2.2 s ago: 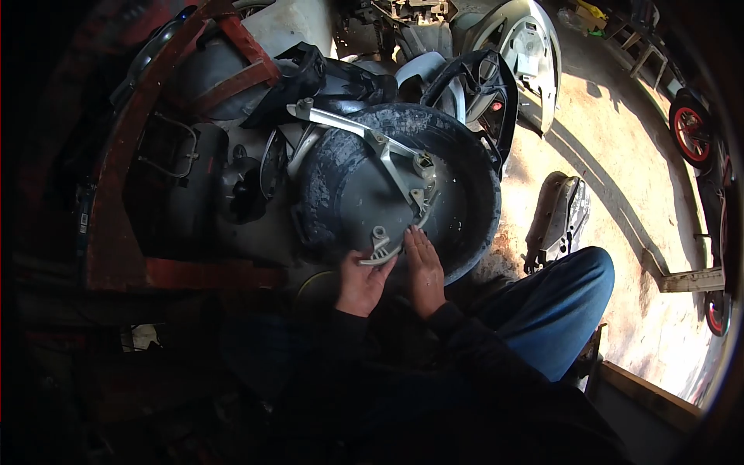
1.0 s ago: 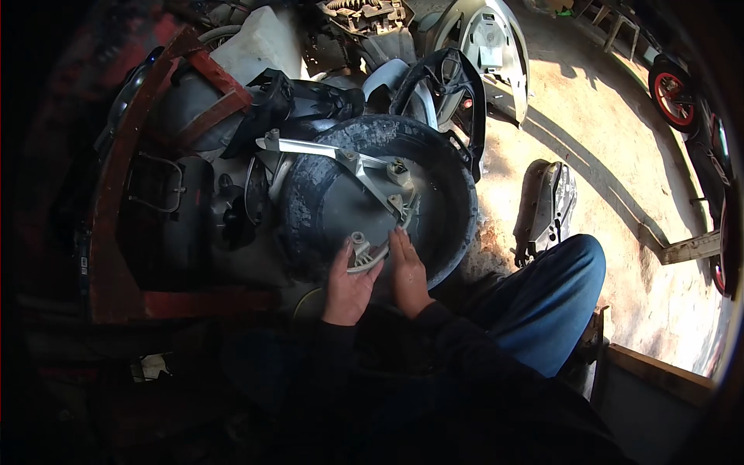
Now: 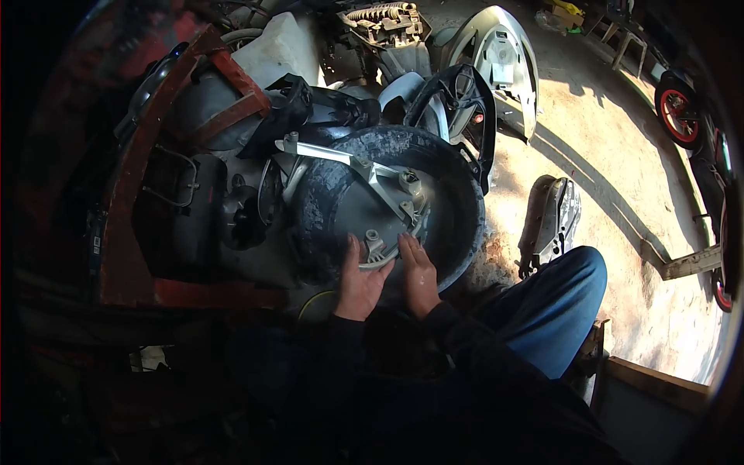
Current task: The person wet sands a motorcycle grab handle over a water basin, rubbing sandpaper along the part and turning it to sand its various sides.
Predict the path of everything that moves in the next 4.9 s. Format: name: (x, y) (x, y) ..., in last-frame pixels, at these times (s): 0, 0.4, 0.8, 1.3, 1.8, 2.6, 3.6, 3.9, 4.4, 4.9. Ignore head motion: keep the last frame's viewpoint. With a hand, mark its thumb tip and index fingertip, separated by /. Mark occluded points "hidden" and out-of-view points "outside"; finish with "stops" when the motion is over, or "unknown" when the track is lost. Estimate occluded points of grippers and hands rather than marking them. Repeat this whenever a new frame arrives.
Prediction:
small dark piece of sandpaper: hidden hidden hidden hidden hidden hidden hidden hidden (391, 253) (404, 240)
left hand: (341, 236)/(375, 237) (353, 237)/(367, 237) (341, 239)/(365, 239) (334, 236)/(372, 232) (342, 233)/(383, 230) (338, 234)/(382, 228) (341, 240)/(382, 236) (340, 241)/(378, 233) (334, 240)/(376, 236) (330, 251)/(369, 248)
right hand: (407, 260)/(403, 236) (408, 255)/(409, 227) (402, 256)/(403, 231) (397, 276)/(393, 245) (390, 280)/(388, 258) (385, 278)/(379, 258) (379, 282)/(372, 262) (389, 280)/(379, 265) (403, 279)/(392, 260) (411, 258)/(403, 241)

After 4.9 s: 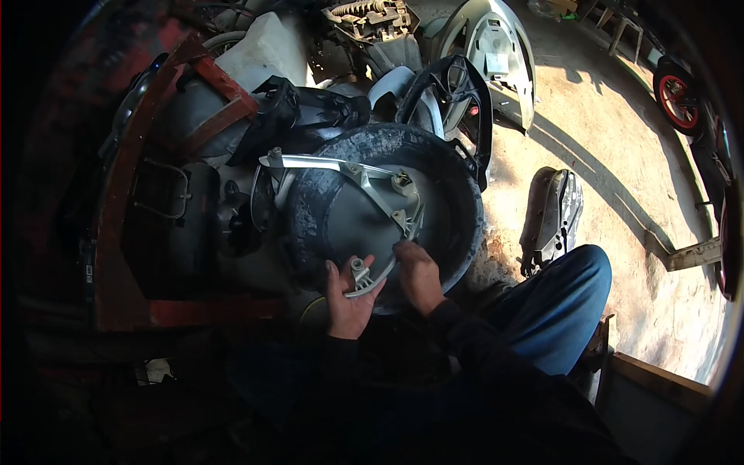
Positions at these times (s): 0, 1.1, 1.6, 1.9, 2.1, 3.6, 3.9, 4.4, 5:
silver motorcycle grab handle: (378, 201) (372, 200) (369, 198) (368, 199) (367, 199) (359, 191) stops
small dark piece of sandpaper: (399, 248) (411, 229) (406, 233) (406, 227) (406, 240) hidden hidden hidden hidden
left hand: (321, 265)/(362, 257) (355, 270)/(377, 271) (344, 270)/(363, 279) (343, 270)/(362, 279) (343, 270)/(361, 279) (348, 271)/(365, 278) stops
right hand: (406, 265)/(397, 249) (416, 242)/(411, 225) (411, 247)/(407, 228) (409, 243)/(405, 226) (408, 246)/(406, 237) (394, 238)/(387, 216) (397, 232)/(389, 209) (398, 239)/(389, 215) (404, 227)/(397, 202)

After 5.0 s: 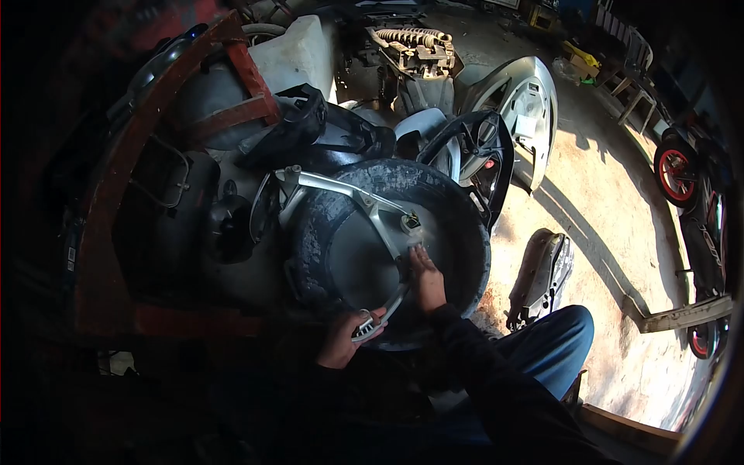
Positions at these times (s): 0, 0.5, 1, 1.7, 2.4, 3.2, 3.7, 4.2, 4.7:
silver motorcycle grab handle: (382, 232) (381, 232) (381, 238) (379, 237) (385, 244) (369, 241) stops
small dark piece of sandpaper: hidden hidden (431, 263) (430, 257) (400, 287) (399, 288) (376, 307) (390, 291) (365, 324)
left hand: (362, 314)/(378, 321) (358, 314)/(374, 322) (352, 315)/(368, 322) (349, 314)/(363, 320) (350, 313)/(362, 318) (350, 315)/(347, 296) (349, 312)/(346, 293) (348, 312)/(343, 293) (355, 310)/(339, 292)
right hand: (414, 273)/(413, 247) (403, 283)/(399, 256) (438, 267)/(437, 266) (436, 257)/(431, 255) (400, 305)/(396, 285) (402, 300)/(395, 293) (389, 315)/(378, 305) (395, 299)/(384, 294) (381, 333)/(360, 321)

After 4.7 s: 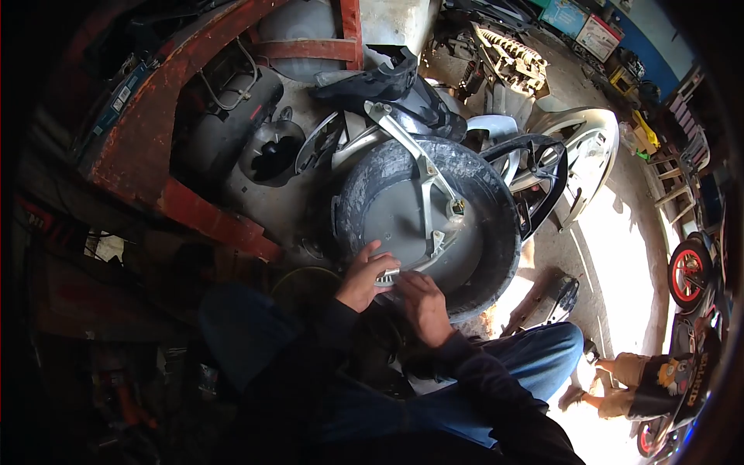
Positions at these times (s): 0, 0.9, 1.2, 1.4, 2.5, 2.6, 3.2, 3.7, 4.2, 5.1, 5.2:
silver motorcycle grab handle: (427, 207) (432, 211) (449, 191) (452, 189) (466, 138) (463, 131) (454, 149) (454, 155) (403, 215) (386, 258) (386, 258)
small dark piece of sandpaper: (401, 281) (443, 266) (458, 260) (448, 250) (437, 213) (431, 212) hidden hidden (435, 235) (455, 227) (451, 233)
left hand: (396, 264)/(378, 244) (410, 281)/(411, 278) (419, 298)/(407, 270) (420, 309)/(413, 277) (441, 302)/(409, 248) (436, 289)/(403, 246) (419, 262)/(405, 252) (389, 235)/(391, 221) (369, 234)/(364, 212) (366, 229)/(352, 204) (363, 225)/(350, 201)
right hand: (412, 295)/(398, 276) (454, 275)/(445, 264) (462, 258)/(455, 250) (457, 244)/(450, 238) (435, 203)/(437, 201) (427, 201)/(430, 197) (413, 203)/(425, 177) (422, 250)/(427, 215) (443, 254)/(429, 232) (458, 255)/(449, 236) (455, 259)/(447, 242)

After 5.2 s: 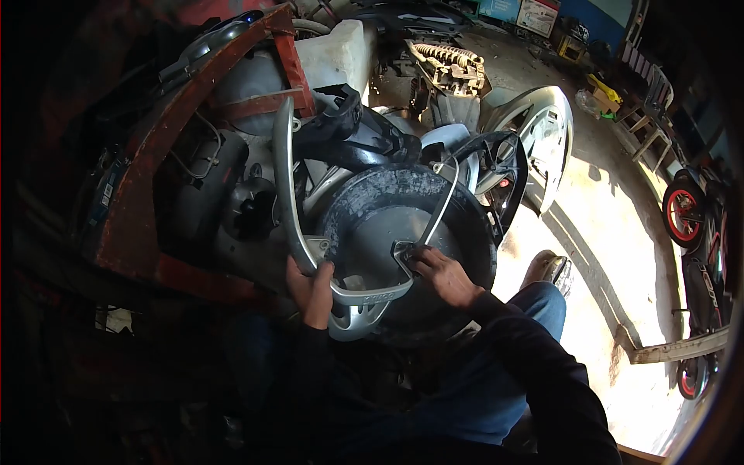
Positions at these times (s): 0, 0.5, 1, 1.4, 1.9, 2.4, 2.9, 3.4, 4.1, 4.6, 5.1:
silver motorcycle grab handle: (355, 288) (342, 279) (347, 284) (351, 285) (363, 284) (362, 284) (360, 286) (345, 283) (341, 280) (347, 277) (358, 275)
small dark piece of sandpaper: (415, 252) (423, 234) (412, 245) (414, 245) (413, 234) (417, 231) (410, 239) (411, 242) (413, 244) (423, 225) (425, 219)
left hand: (328, 264)/(314, 245) (322, 258)/(301, 236) (328, 262)/(309, 239) (338, 268)/(315, 246) (348, 270)/(326, 248) (353, 268)/(329, 247) (348, 268)/(323, 250) (330, 263)/(301, 241) (326, 257)/(309, 229) (331, 255)/(316, 225) (344, 253)/(329, 227)
right hand: (425, 275)/(413, 261) (437, 241)/(422, 230) (418, 269)/(401, 251) (416, 271)/(402, 251) (416, 258)/(404, 240) (422, 245)/(412, 227) (414, 258)/(404, 243) (417, 267)/(398, 251) (423, 274)/(400, 255) (428, 254)/(410, 234) (430, 244)/(417, 224)

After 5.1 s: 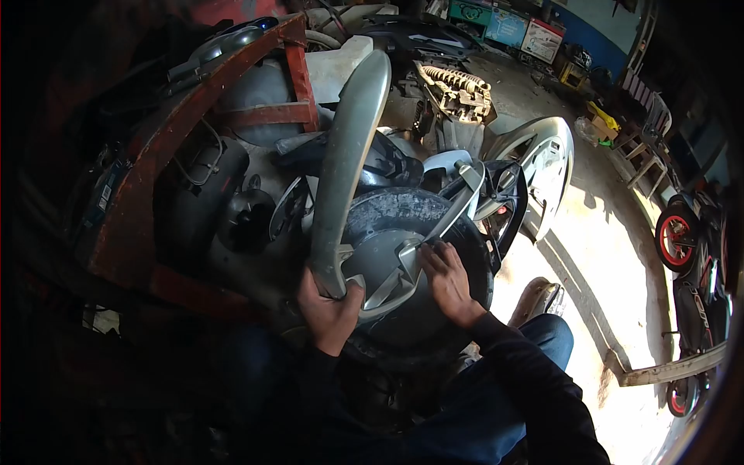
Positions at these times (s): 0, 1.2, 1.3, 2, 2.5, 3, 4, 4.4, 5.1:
silver motorcycle grab handle: (365, 303) (356, 308) (353, 309) (350, 313) (346, 317) (359, 320) (351, 316) stops
small dark piece of sandpaper: (429, 248) (427, 256) (427, 264) (429, 265) (427, 271) (422, 267) (425, 268) (425, 265) (415, 265)
left hand: (352, 281)/(338, 254) (340, 284)/(325, 257) (336, 288)/(322, 261) (329, 290)/(313, 261) (327, 293)/(313, 265) (344, 297)/(331, 267) (334, 292)/(319, 264) (337, 297)/(323, 267) (334, 290)/(321, 264)
right hand: (432, 272)/(421, 252) (429, 282)/(410, 261) (430, 286)/(413, 265) (430, 294)/(412, 272) (427, 300)/(409, 278) (420, 290)/(403, 271) (426, 297)/(411, 277) (428, 288)/(416, 266) (422, 288)/(406, 269)

